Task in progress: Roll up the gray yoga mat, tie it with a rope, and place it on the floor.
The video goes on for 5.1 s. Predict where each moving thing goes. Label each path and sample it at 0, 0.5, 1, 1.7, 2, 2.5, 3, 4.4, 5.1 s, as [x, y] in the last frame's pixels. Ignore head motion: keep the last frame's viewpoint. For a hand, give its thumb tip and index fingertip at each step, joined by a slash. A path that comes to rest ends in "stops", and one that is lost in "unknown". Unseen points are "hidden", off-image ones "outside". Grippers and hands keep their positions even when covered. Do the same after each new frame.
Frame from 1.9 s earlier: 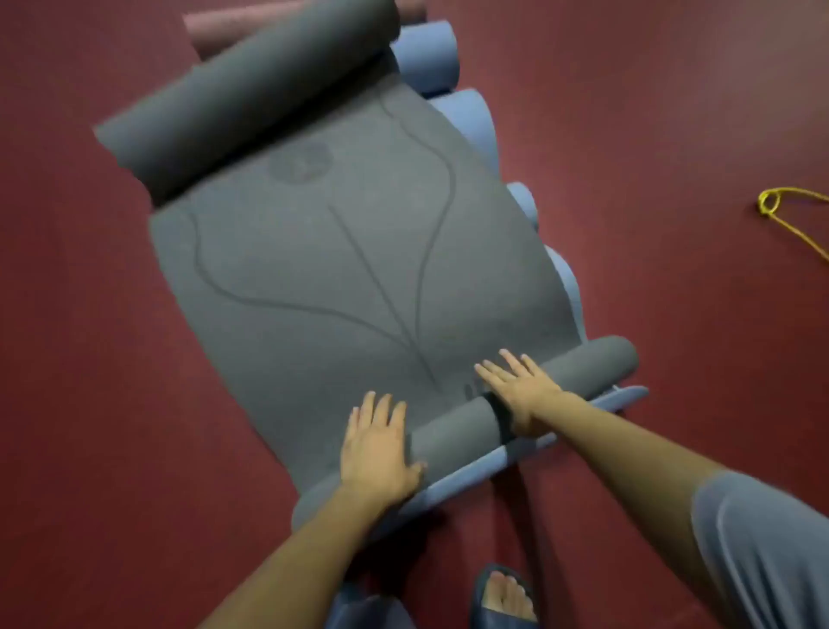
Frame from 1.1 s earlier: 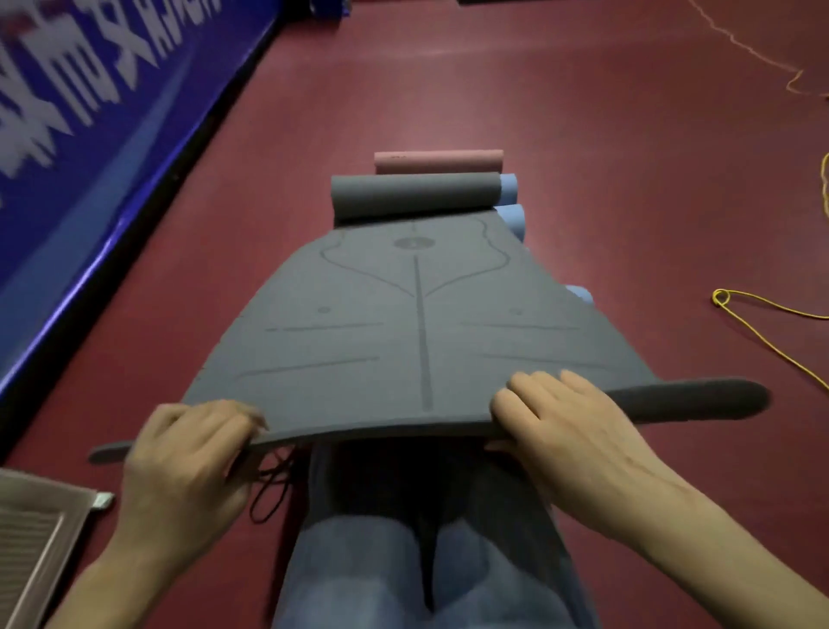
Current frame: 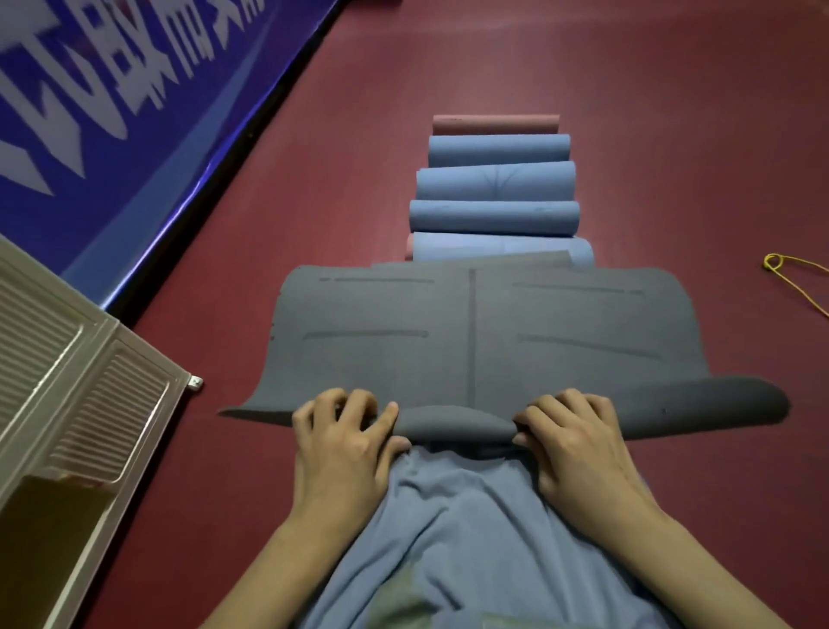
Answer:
gray yoga mat: [477, 350] [482, 347] [483, 353] [482, 339] [483, 352] [484, 348] [486, 335] [484, 337] [482, 345]
left hand: [399, 436]/[388, 412] [404, 406]/[384, 408] [416, 413]/[391, 423] [416, 366]/[399, 388] [419, 383]/[383, 409] [417, 381]/[400, 395] [429, 402]/[413, 366] [441, 413]/[434, 359] [429, 402]/[436, 380]
right hand: [525, 427]/[527, 433] [536, 407]/[548, 410] [528, 430]/[544, 420] [533, 359]/[540, 383] [538, 393]/[542, 398] [525, 411]/[546, 402] [526, 356]/[540, 351] [526, 365]/[544, 369] [521, 420]/[547, 378]

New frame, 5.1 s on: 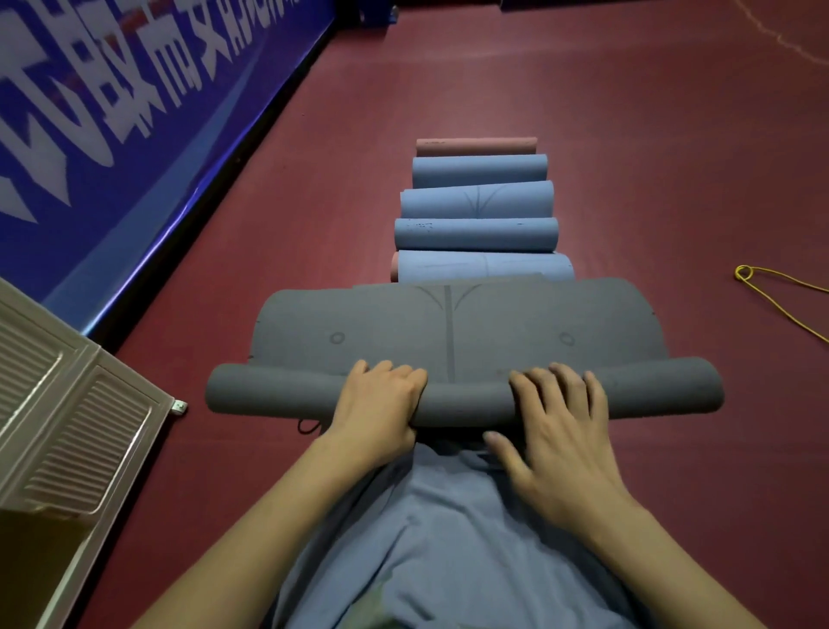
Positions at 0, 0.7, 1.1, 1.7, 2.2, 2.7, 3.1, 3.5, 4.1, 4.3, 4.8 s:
gray yoga mat: [456, 361] [459, 351] [460, 337] [461, 358] [460, 347] [459, 334] [461, 361] [461, 356] [466, 343] [466, 337] [461, 350]
left hand: [407, 418]/[413, 396] [398, 406]/[408, 359] [415, 397]/[417, 364] [421, 411]/[430, 387] [419, 382]/[428, 359] [423, 378]/[432, 350] [428, 403]/[437, 377] [437, 409]/[434, 374] [429, 402]/[430, 348] [417, 393]/[425, 352] [430, 404]/[428, 366]
right hand: [494, 433]/[519, 390] [472, 411]/[496, 370] [474, 396]/[485, 340] [501, 446]/[503, 402] [488, 393]/[488, 361] [484, 375]/[475, 334] [494, 428]/[485, 390] [480, 400]/[472, 369] [484, 402]/[477, 365] [476, 385]/[471, 329] [496, 419]/[482, 375]

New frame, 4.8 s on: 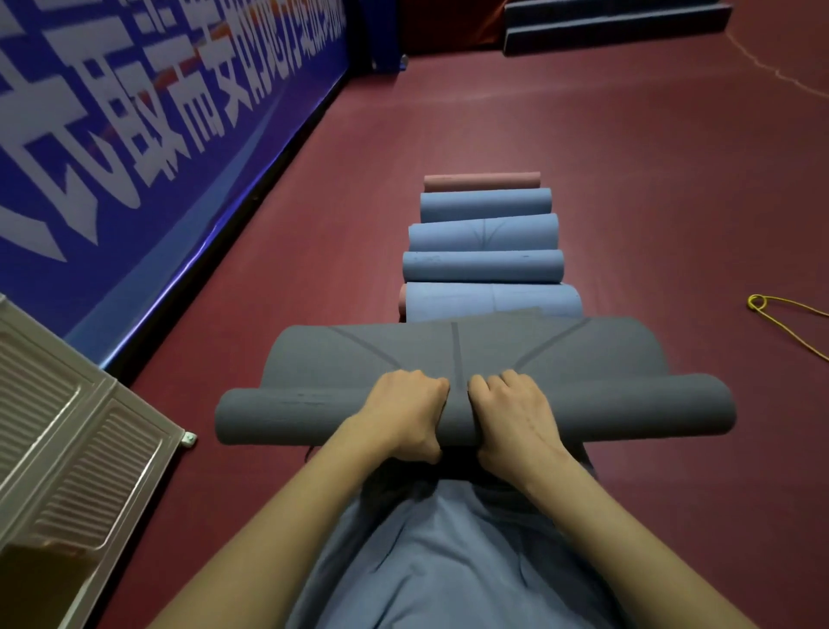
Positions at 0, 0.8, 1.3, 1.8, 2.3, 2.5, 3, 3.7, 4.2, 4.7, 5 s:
gray yoga mat: [464, 386] [464, 385] [466, 379] [466, 370] [464, 365] [463, 362] [462, 355] [467, 344] [463, 374] stops
left hand: [433, 441]/[431, 402] [443, 454]/[430, 400] [437, 433]/[431, 391] [444, 421]/[434, 369] [447, 405]/[437, 361] [434, 405]/[431, 348] [436, 383]/[434, 350] [435, 372]/[431, 335] [415, 407]/[415, 377] [428, 437]/[420, 387] [439, 440]/[430, 372]
right hand: [499, 457]/[484, 413] [477, 444]/[468, 399] [480, 427]/[477, 394] [471, 423]/[465, 381] [461, 398]/[465, 357] [462, 403]/[461, 354] [469, 385]/[469, 349] [492, 385]/[484, 326] [500, 420]/[505, 369] [494, 422]/[497, 380] [496, 425]/[493, 375]

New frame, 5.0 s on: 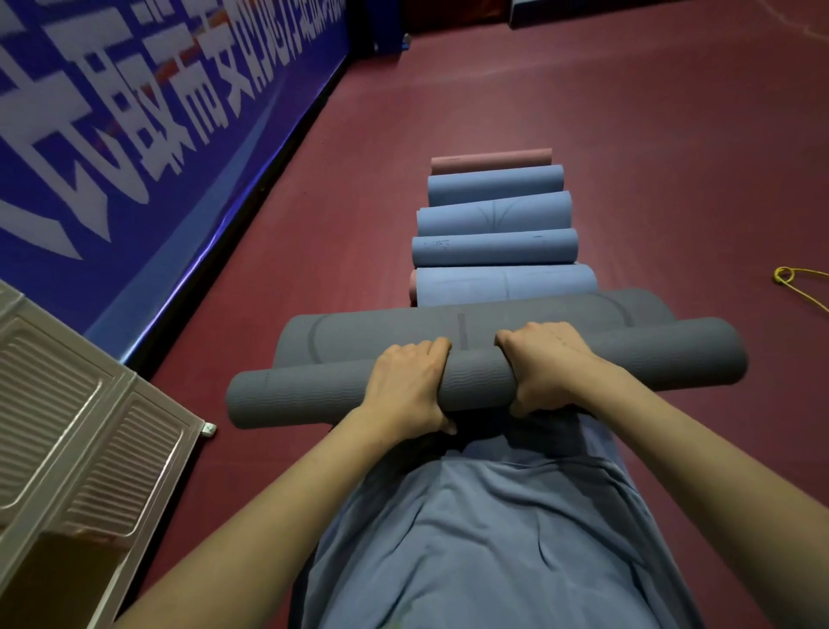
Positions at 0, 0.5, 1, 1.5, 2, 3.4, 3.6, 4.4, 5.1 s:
gray yoga mat: [479, 361] [475, 360] [475, 351] [473, 347] [476, 341] [478, 352] [478, 346] [478, 335] [475, 323]
left hand: [454, 424]/[442, 356] [449, 408]/[437, 359] [440, 394]/[433, 351] [447, 389]/[435, 341] [429, 370]/[432, 335] [446, 407]/[438, 344] [445, 395]/[437, 344] [445, 372]/[440, 323] [441, 352]/[439, 309]
right hand: [512, 408]/[507, 358] [501, 389]/[494, 353] [503, 390]/[495, 355] [492, 382]/[486, 336] [484, 377]/[482, 325] [487, 402]/[481, 347] [498, 390]/[489, 340] [485, 364]/[481, 321] [485, 356]/[485, 308]

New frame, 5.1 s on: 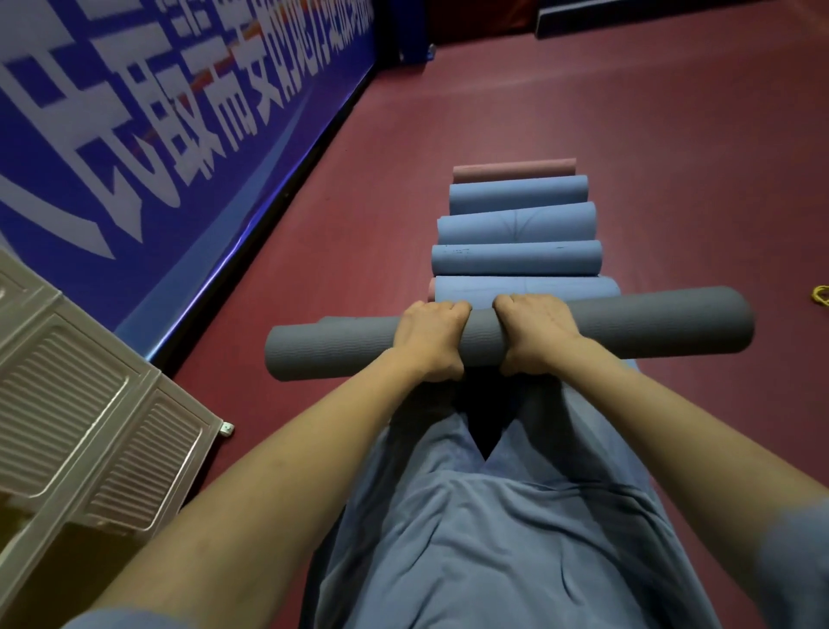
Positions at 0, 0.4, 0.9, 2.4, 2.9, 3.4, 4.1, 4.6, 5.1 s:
gray yoga mat: [496, 336] [496, 342] [501, 364] [497, 332] [494, 326] [485, 319] [499, 310] [503, 368] [501, 371]
left hand: [461, 365]/[460, 321] [459, 378]/[452, 330] [458, 416]/[451, 364] [478, 385]/[463, 303] [476, 370]/[456, 317] [469, 355]/[453, 316] [459, 346]/[453, 298] [446, 420]/[440, 362] [453, 429]/[444, 365]
right hand: [506, 370]/[507, 322] [503, 386]/[505, 337] [506, 423]/[502, 350] [509, 375]/[501, 321] [507, 364]/[495, 309] [503, 352]/[491, 306] [538, 348]/[529, 293] [539, 427]/[539, 350] [534, 433]/[544, 362]

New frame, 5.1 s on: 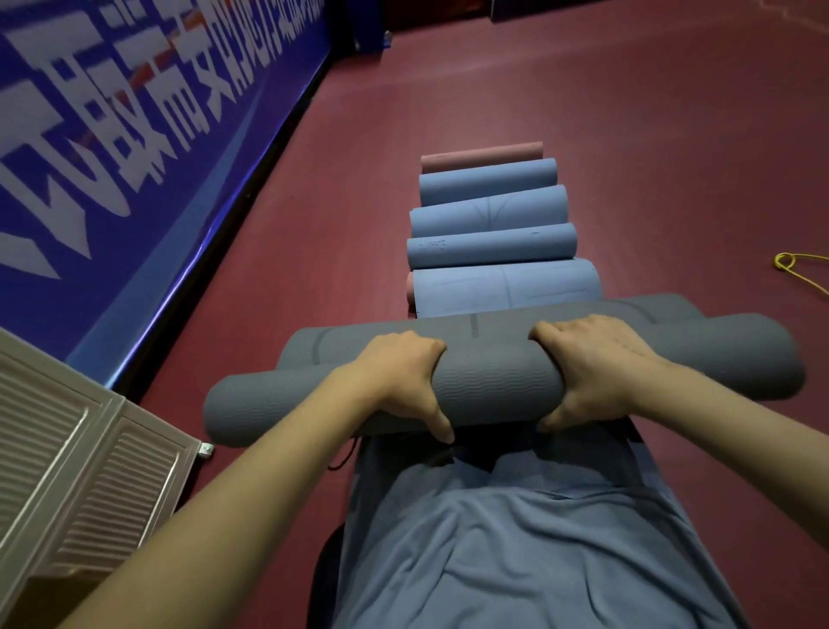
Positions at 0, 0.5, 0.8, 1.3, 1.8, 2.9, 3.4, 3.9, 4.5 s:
gray yoga mat: [499, 371] [496, 356] [502, 357] [496, 345] [494, 335] [485, 317] [488, 309] [485, 327] [500, 368]
left hand: [453, 439]/[437, 369] [452, 415]/[437, 346] [466, 428]/[448, 342] [470, 404]/[446, 326] [468, 389]/[450, 304] [461, 364]/[442, 305] [461, 358]/[451, 289] [451, 376]/[445, 314] [460, 429]/[454, 368]
right hand: [540, 436]/[542, 358] [535, 411]/[529, 340] [540, 408]/[532, 334] [535, 387]/[526, 321] [527, 375]/[522, 313] [517, 363]/[502, 292] [516, 352]/[498, 283] [529, 370]/[513, 297] [541, 440]/[522, 344]

